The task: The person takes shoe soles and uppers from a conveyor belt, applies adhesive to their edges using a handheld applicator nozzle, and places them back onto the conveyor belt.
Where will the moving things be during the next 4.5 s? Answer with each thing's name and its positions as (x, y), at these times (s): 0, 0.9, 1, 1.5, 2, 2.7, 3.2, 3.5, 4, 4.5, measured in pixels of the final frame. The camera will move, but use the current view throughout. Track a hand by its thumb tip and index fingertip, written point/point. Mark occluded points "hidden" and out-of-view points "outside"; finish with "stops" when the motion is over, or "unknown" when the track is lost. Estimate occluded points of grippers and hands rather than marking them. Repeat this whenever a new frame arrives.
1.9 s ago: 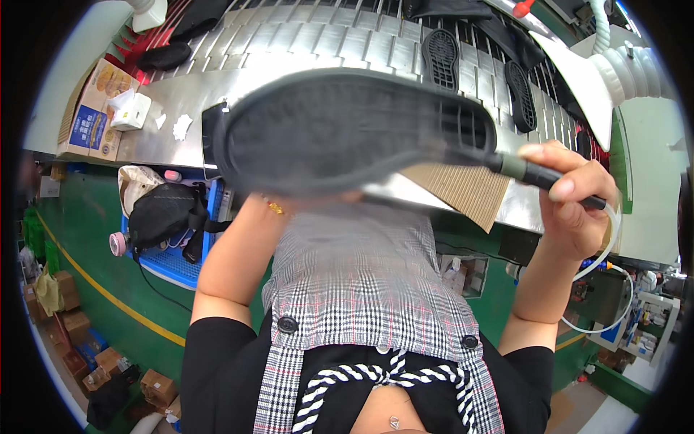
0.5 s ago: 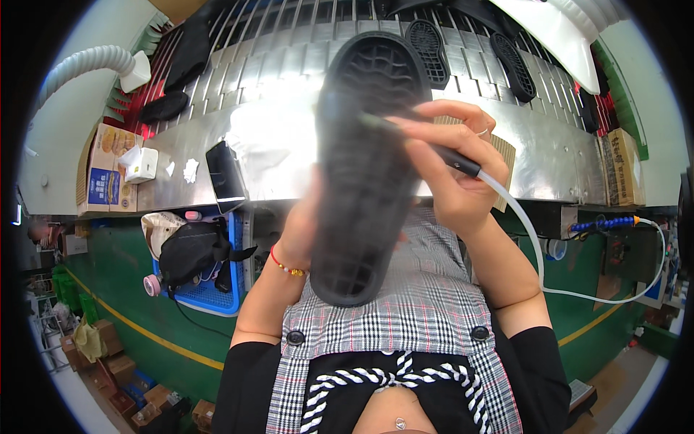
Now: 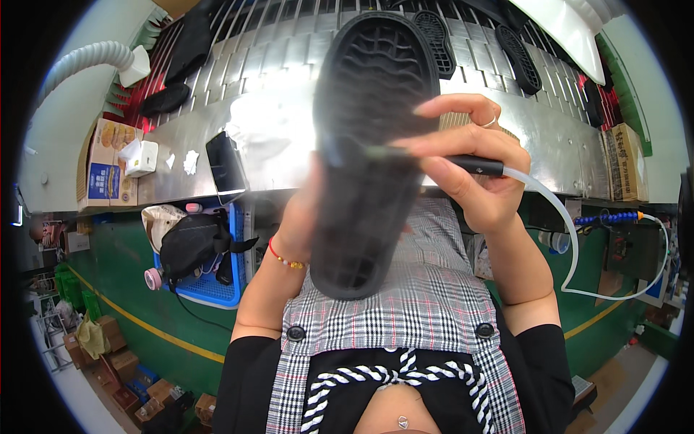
black rubber shoe sole: (369, 155) (326, 125) (332, 126) (374, 139) (378, 225) (363, 133) (353, 125) (355, 123) (347, 121) (328, 115)
black glue applicator brush with tube: (418, 158) (395, 232) (394, 232) (423, 202) (373, 192) (455, 106) (416, 135) (406, 120) (412, 146) (401, 172)
left hand: (305, 147)/(386, 150) (267, 110)/(352, 95) (270, 107)/(354, 95) (323, 101)/(384, 112) (402, 176)/(423, 163) (307, 118)/(385, 117) (289, 137)/(365, 118) (291, 137)/(353, 108) (279, 142)/(354, 119) (262, 133)/(328, 108)
right hand: (417, 170)/(414, 157) (398, 246)/(390, 233) (406, 248)/(394, 231) (426, 227)/(406, 215) (405, 200)/(392, 201) (459, 113)/(449, 94) (411, 150)/(405, 118) (390, 144)/(393, 113) (406, 166)/(404, 133) (402, 196)/(398, 171)

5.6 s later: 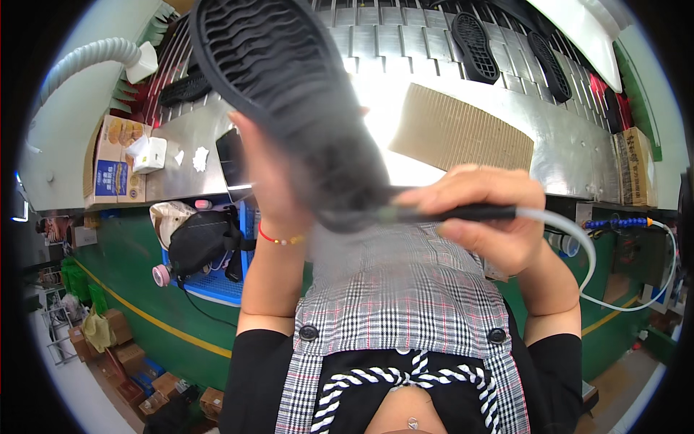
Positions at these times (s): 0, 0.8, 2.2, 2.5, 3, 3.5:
black rubber shoe sole: (304, 109) (351, 148) (353, 83) (366, 44) (385, 35) (356, 21)
black rubber shoe sole: (186, 88) (186, 88) (186, 88) (186, 88) (186, 88) (200, 73)
black glue applicator brush with tube: (428, 214) (458, 225) (464, 132) (459, 132) (473, 134) (478, 142)
left hand: (224, 116)/(308, 70) (336, 91)/(395, 98) (332, 71)/(359, 70) (330, 47)/(363, 43) (367, 17)/(378, 29) (242, 86)/(232, 84)
right hand: (442, 237)/(428, 210) (506, 257)/(469, 237) (457, 159)/(446, 140) (458, 161)/(449, 141) (465, 164)/(458, 146) (471, 169)/(464, 153)

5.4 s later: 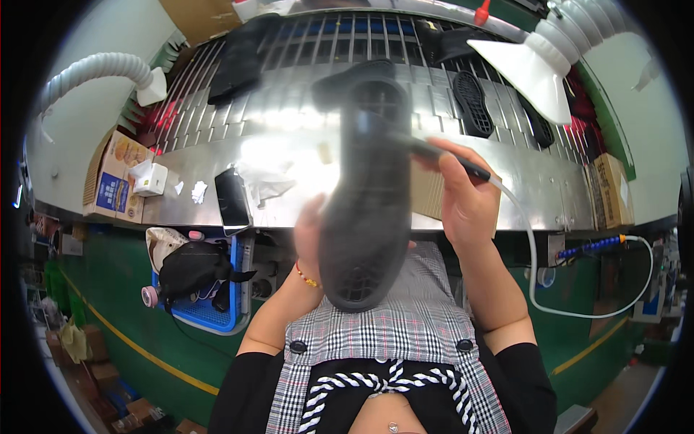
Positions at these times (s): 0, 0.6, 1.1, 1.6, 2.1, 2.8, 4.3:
black rubber shoe sole: (369, 195) (370, 194) (356, 189) (338, 178) (325, 180) (326, 186) (394, 227)
black glue applicator brush with tube: (428, 150) (423, 149) (408, 182) (382, 217) (367, 243) (377, 262) (410, 144)
left hand: (318, 191)/(377, 179) (320, 192)/(379, 181) (336, 214)/(369, 181) (307, 194)/(351, 162) (279, 161)/(334, 138) (279, 145)/(335, 132) (351, 181)/(395, 187)
right hand: (444, 160)/(432, 140) (412, 163)/(418, 137) (403, 198)/(405, 173) (376, 230)/(374, 206) (362, 259)/(358, 237) (380, 277)/(368, 258) (372, 206)/(367, 195)

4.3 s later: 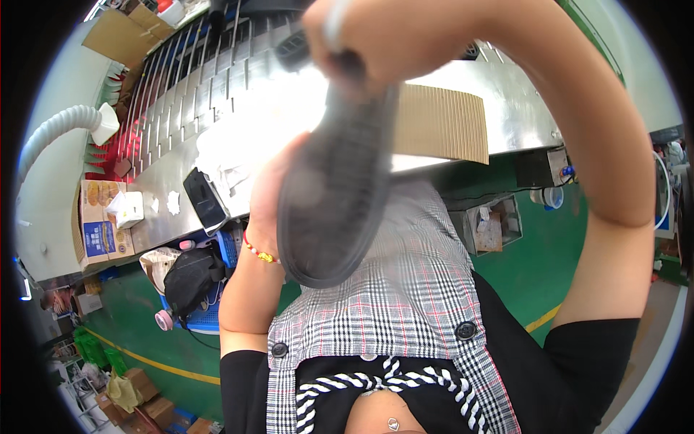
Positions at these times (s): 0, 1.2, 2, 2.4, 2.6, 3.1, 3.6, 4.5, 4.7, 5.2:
black rubber shoe sole: (342, 168) (302, 141) (256, 128) (251, 129) (252, 130) (255, 134) (289, 141) (285, 136) (292, 138) (311, 138)
black glue applicator brush with tube: (347, 65) (333, 141) (308, 210) (306, 199) (320, 212) (337, 217) (352, 211) (382, 73) (353, 75) (338, 51)
left hand: (306, 134)/(360, 127) (246, 165)/(281, 136) (217, 144)/(270, 91) (196, 152)/(241, 88) unknown
right hand: (321, 152)/(314, 141) (319, 153)/(301, 115) (302, 216)/(294, 192) (309, 223)/(291, 198) (316, 231)/(306, 201) (347, 235)/(329, 213) (372, 232)/(345, 216) (426, 81)/(399, 59) (364, 83)/(357, 63) (326, 66)/(333, 43)

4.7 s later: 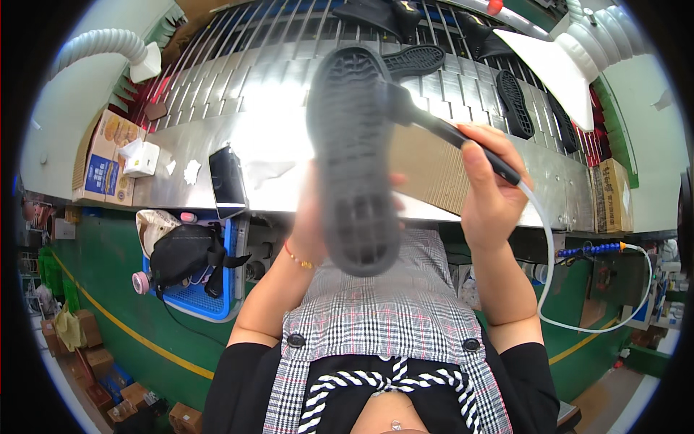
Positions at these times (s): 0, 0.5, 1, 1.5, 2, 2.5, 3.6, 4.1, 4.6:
black rubber shoe sole: (355, 161) (380, 170) (380, 169) (374, 164) (344, 151) (360, 167) (406, 224) (360, 151) (351, 146)
black glue applicator brush with tube: (453, 136) (450, 109) (431, 146) (422, 208) (405, 258) (418, 255) (411, 174) (422, 182) (390, 189)
left hand: (301, 154)/(378, 148) (305, 176)/(402, 187) (302, 165)/(403, 183) (287, 164)/(387, 162) (272, 142)/(369, 138) (287, 135)/(387, 150) (395, 177)/(422, 178) (295, 163)/(373, 153) (289, 181)/(352, 147)
right hand: (461, 148)/(460, 126) (434, 117)/(448, 99) (423, 155)/(425, 139) (419, 219)/(420, 203) (407, 272)/(406, 253) (425, 277)/(410, 249) (402, 227)/(392, 221) (404, 200)/(413, 170) (374, 197)/(379, 163)

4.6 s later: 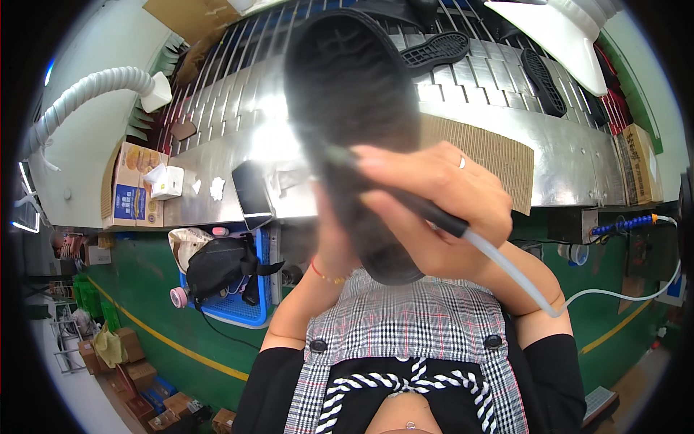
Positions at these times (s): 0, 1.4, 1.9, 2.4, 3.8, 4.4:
black rubber shoe sole: (358, 146) (314, 138) (314, 147) (365, 159) (368, 114) (339, 71)
black glue applicator brush with tube: (388, 187) (397, 231) (409, 250) (432, 243) (488, 137) (472, 172)
left hand: (301, 189)/(361, 147) (251, 177)/(345, 134) (245, 163)/(335, 128) (290, 139)/(374, 142) (328, 89)/(367, 89) (253, 102)/(238, 103)
right hand: (376, 196)/(369, 163) (404, 253)/(395, 234) (414, 268)/(404, 249) (461, 272)/(438, 259) (487, 162)/(484, 145) (457, 198)/(457, 175)

